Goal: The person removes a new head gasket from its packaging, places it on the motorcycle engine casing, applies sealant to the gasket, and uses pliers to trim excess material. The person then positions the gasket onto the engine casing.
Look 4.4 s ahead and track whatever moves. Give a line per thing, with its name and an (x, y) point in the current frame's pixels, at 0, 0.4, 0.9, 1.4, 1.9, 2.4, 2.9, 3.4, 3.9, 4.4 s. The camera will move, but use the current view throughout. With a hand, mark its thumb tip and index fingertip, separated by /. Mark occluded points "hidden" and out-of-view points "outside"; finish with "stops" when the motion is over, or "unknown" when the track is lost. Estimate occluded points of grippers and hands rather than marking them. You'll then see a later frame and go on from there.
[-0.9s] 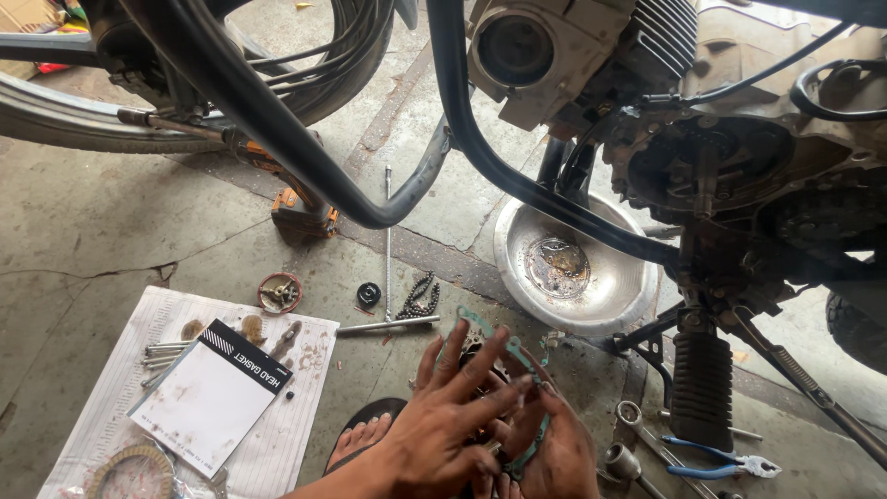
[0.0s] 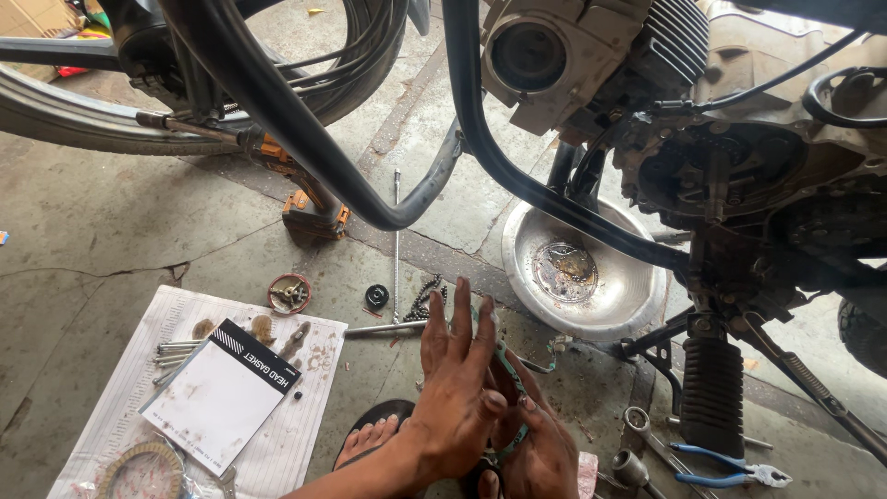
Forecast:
green ring-shaped gasket: (499, 388) (504, 379) (500, 394) (516, 393) (499, 409) (502, 419) (524, 401) (520, 387) (510, 393) (501, 401)
left hand: (500, 397)/(481, 301) (477, 398)/(484, 321) (489, 407)/(464, 300) (455, 373)/(442, 301) (462, 298)/(475, 335) (488, 341)/(473, 346) (496, 378)/(485, 380) (492, 381)/(503, 353) (509, 398)/(525, 315) (500, 349)/(485, 371)
right hand: (528, 391)/(503, 350) (553, 384)/(524, 341) (564, 397)/(526, 355) (587, 391)/(559, 353) (579, 403)/(542, 364) (556, 400)/(515, 372) (548, 411)/(538, 397) (571, 404)/(557, 392) (549, 403)/(533, 395) (549, 407)/(542, 392)

